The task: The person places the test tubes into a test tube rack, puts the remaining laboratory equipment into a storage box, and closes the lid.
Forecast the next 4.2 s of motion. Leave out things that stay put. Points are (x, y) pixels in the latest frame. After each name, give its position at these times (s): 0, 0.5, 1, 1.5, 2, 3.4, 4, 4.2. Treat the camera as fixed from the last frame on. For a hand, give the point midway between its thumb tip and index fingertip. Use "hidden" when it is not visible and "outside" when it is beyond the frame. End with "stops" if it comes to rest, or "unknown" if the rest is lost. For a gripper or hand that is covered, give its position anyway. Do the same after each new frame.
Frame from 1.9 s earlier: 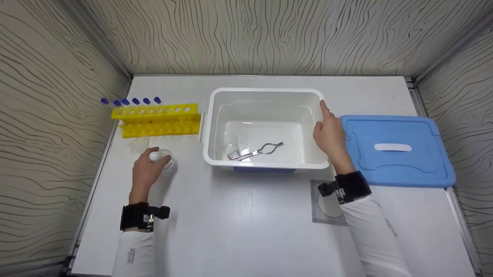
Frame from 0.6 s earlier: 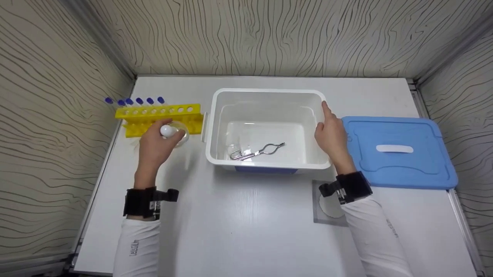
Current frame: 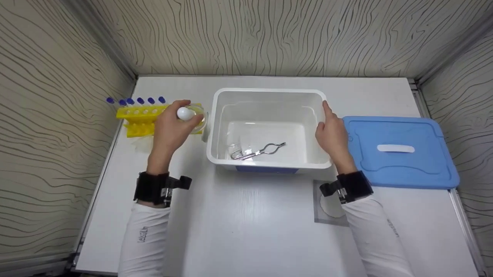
glass alcohol lamp with white cap: (192, 118) (214, 116) (231, 119) (244, 128) (250, 133) (253, 145) stops
left hand: (202, 116) (225, 116) (245, 119) (257, 129) (262, 136) (260, 142) (259, 123) (254, 114)

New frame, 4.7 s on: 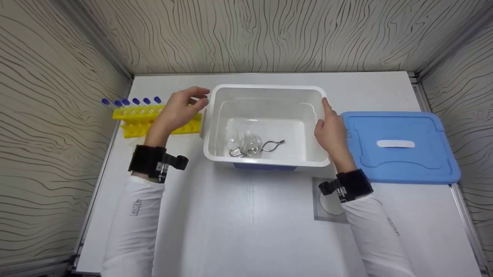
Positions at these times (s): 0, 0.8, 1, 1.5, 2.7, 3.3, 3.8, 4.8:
small clear beaker: hidden hidden hidden hidden (149, 152) (151, 148) (160, 133) (198, 100)
left hand: (215, 104) (159, 135) (155, 136) (154, 142) (155, 155) (160, 151) (170, 137) (210, 102)

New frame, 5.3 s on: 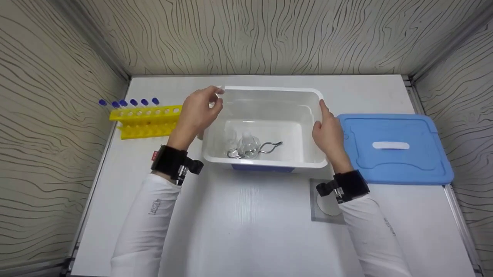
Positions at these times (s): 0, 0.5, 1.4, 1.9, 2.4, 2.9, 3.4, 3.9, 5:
small clear beaker: (220, 97) (228, 98) (239, 111) (245, 119) (247, 125) stops
left hand: (229, 104) (234, 105) (245, 117) (247, 127) (246, 132) (250, 129) (243, 115) (217, 120) (215, 124)

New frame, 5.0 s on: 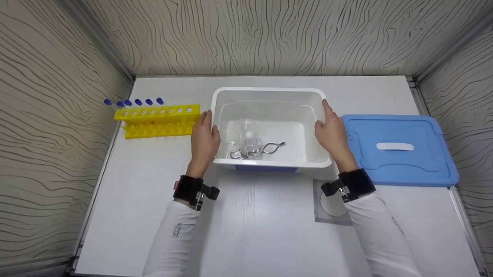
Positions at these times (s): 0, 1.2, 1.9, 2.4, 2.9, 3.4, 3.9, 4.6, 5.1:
graduated cylinder with blue hexagonal base: hidden (342, 148) (342, 146) (343, 145) (348, 136) (362, 117) (340, 101) (312, 111) (307, 118)
right hand: (328, 117) (356, 136) (351, 144) (352, 143) (361, 136) (378, 117) (357, 101) (322, 108) (313, 115)

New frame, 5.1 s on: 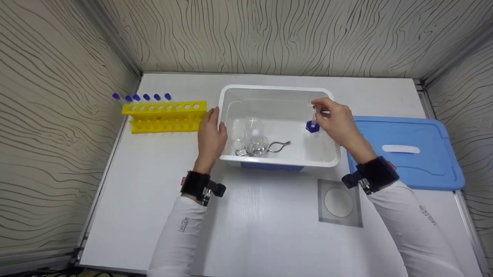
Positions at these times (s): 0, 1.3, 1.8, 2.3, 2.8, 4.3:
graduated cylinder with blue hexagonal base: (314, 117) (306, 128) stops
right hand: (321, 115) (314, 129) (314, 128) (320, 116) (359, 113) (332, 191)

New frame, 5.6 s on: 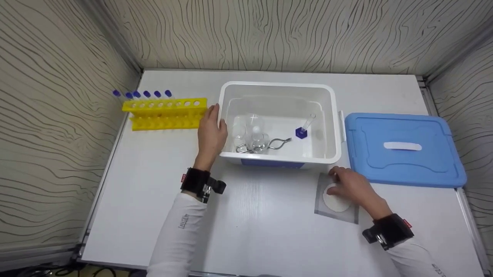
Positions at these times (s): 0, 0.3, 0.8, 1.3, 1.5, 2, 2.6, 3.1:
square wire gauze with white center: (337, 198) (340, 198) (349, 182) (360, 163) (368, 153) (381, 129) (371, 106) (343, 101)
right hand: (334, 190) (339, 188) (351, 177) (366, 160) (376, 149) (399, 122) (396, 102) (366, 94)

